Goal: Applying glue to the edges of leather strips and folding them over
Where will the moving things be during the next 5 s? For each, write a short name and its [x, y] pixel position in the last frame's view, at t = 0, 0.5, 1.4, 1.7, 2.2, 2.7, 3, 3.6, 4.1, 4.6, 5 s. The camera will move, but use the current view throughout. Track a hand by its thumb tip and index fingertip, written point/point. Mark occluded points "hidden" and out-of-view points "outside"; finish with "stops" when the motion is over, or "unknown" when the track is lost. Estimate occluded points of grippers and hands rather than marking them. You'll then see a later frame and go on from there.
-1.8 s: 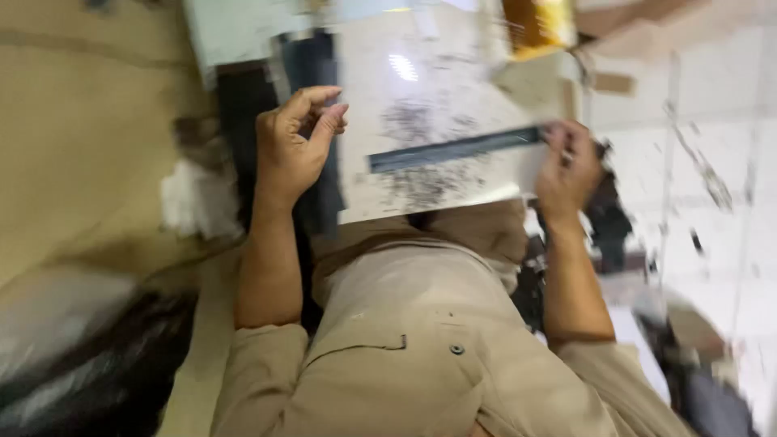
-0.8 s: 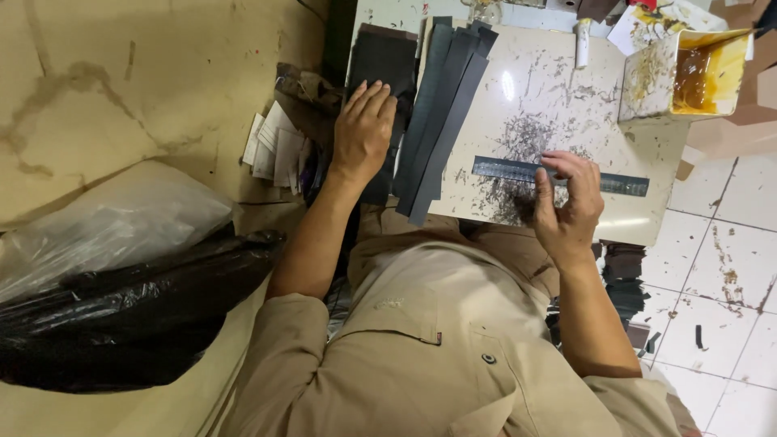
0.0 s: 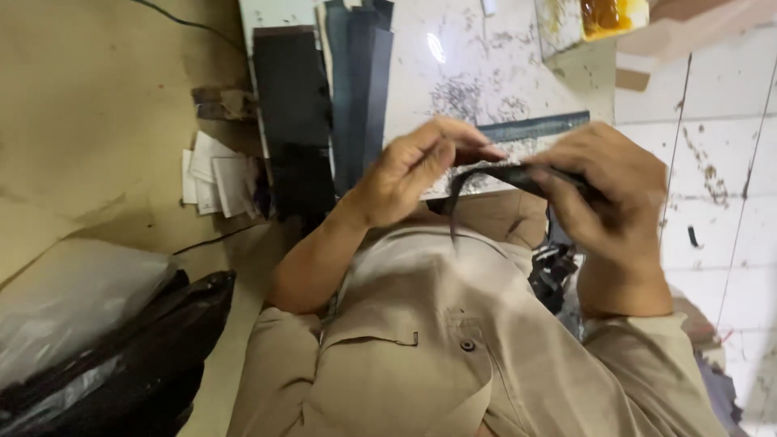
wide black rectangular panel: [507, 176] [512, 188] [510, 142] [505, 146] [496, 149] [493, 147] [495, 145] [498, 139] [496, 148] [496, 148] [500, 140]
left hand: [455, 151]/[488, 146] [427, 192]/[430, 189] [428, 162]/[422, 171] [427, 160]/[414, 174] [420, 158]/[407, 175] [420, 156]/[407, 174] [421, 155]/[408, 169] [417, 153]/[410, 169] [420, 159]/[402, 171] [430, 181]/[415, 149] [478, 180]/[466, 146]
right hand: [532, 169]/[527, 168] [561, 174]/[570, 180] [587, 130]/[593, 143] [582, 133]/[586, 150] [572, 130]/[576, 147] stops

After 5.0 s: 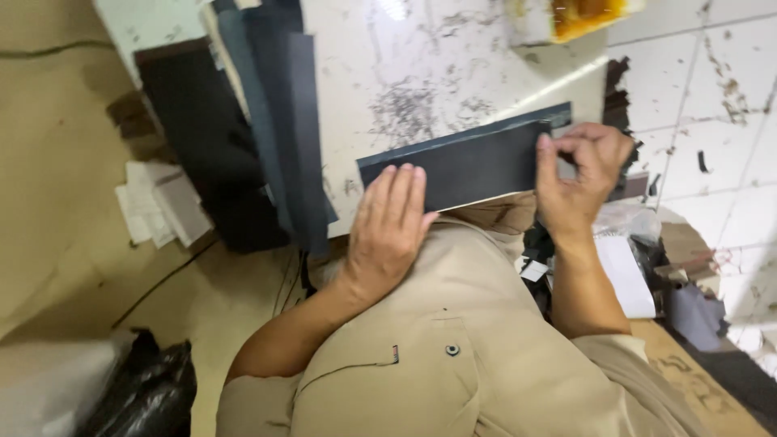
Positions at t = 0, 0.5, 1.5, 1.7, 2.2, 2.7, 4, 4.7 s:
narrow dark teal leather strip: [465, 136] [465, 136] [465, 136] [465, 136] [465, 136] [465, 136] [471, 130] [357, 282]
wide black rectangular panel: [461, 170] [480, 160] [449, 170] [478, 164] [461, 181] [472, 180] [459, 172] [362, 290]
left hand: [440, 214]/[422, 174] [483, 212]/[473, 165] [527, 189]/[524, 151] [489, 209]/[470, 165] [390, 228]/[361, 194] [397, 232]/[378, 196] [391, 168]/[374, 149] [356, 295]/[357, 300]
right hand: [548, 133]/[555, 151] [546, 128]/[554, 148] [550, 118]/[604, 96] [549, 118]/[604, 98] [508, 141]/[564, 119] [373, 172]/[403, 116] [491, 144]/[559, 94] [570, 137]/[581, 120]

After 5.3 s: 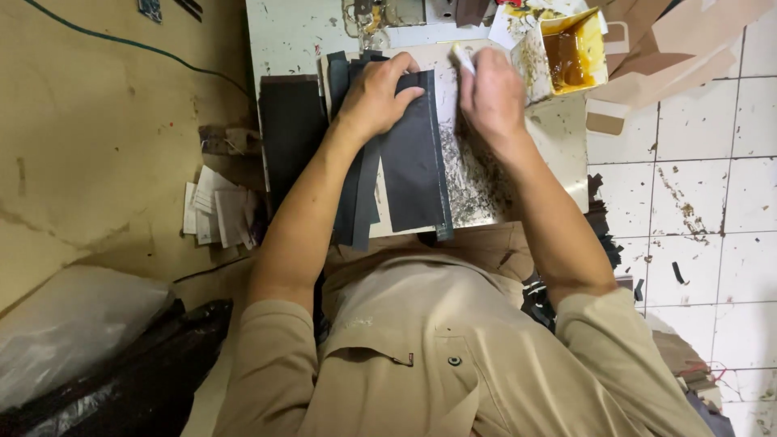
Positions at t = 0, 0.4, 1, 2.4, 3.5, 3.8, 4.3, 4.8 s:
small white glue brush: [465, 61] [629, 45] [584, 38] [432, 56] [445, 95] [434, 64] [431, 72] [444, 140]
right hand: [475, 61]/[473, 71] [628, 48]/[635, 38] [585, 38]/[579, 26] [434, 49]/[431, 41] [454, 84]/[447, 86] [445, 57]/[438, 48] [434, 67]/[432, 59] [450, 138]/[441, 134]

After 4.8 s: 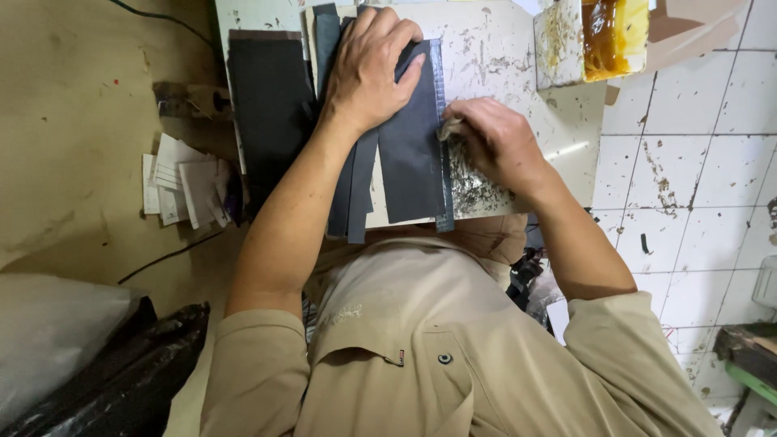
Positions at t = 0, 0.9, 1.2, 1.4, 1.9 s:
narrow dark teal leather strip: [442, 136] [441, 137] [442, 136] [443, 136] [442, 102]
wide black rectangular panel: [409, 136] [407, 134] [408, 136] [410, 136] [408, 101]
small white glue brush: [452, 126] [450, 97] [457, 121] [454, 126] [628, 19]
left hand: [422, 56]/[414, 43] [421, 56]/[415, 44] [421, 55]/[413, 45] [422, 57]/[415, 44] [423, 7]/outside
right hand: [457, 122]/[447, 116] [465, 86]/[449, 80] [461, 116]/[457, 107] [456, 127]/[450, 118] [640, 12]/[630, 8]

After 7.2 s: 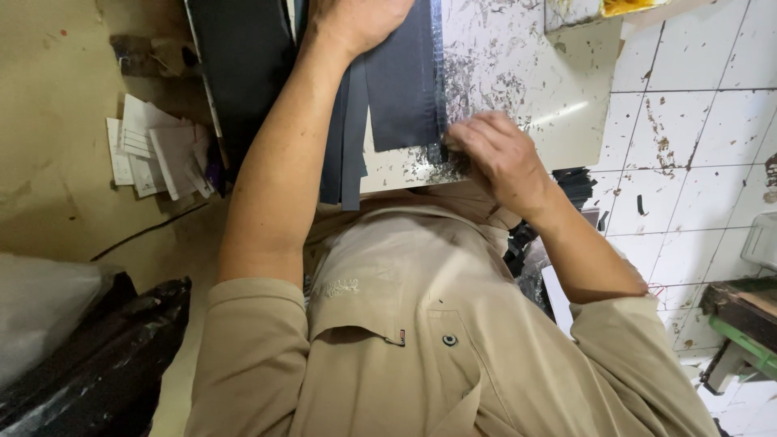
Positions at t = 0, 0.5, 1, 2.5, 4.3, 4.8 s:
small white glue brush: [454, 140] [452, 131] [485, 103] outside outside outside
right hand: [460, 139]/[448, 133] [454, 133]/[450, 122] [491, 106]/[487, 94] outside [481, 3]/outside outside

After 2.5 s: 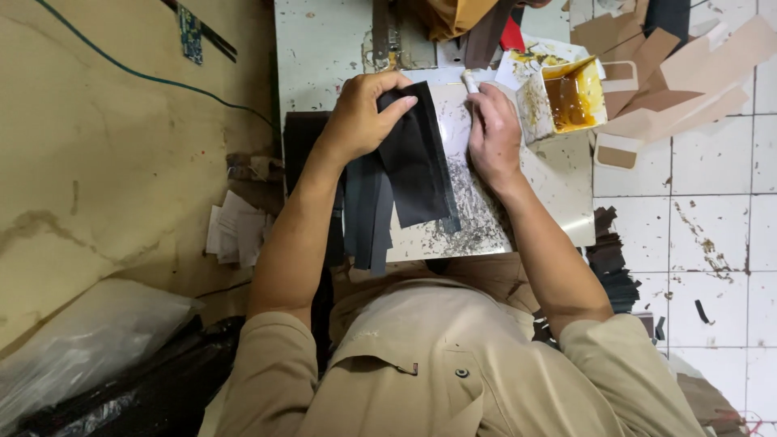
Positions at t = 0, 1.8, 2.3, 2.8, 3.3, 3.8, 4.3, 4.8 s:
small white glue brush: [471, 86] [485, 67] [485, 65] [488, 72] [496, 91] [499, 94] [508, 140] [524, 152]
narrow dark teal leather strip: [353, 200] [353, 200] [353, 200] [353, 200] [353, 200] [353, 200] [370, 175] [368, 173]
right hand: [478, 109]/[470, 97] [474, 120]/[478, 105] [475, 118]/[478, 103] [479, 125]/[482, 109] [485, 142]/[489, 126] [500, 108]/[509, 99] [526, 148]/[515, 151] [533, 166]/[528, 150]

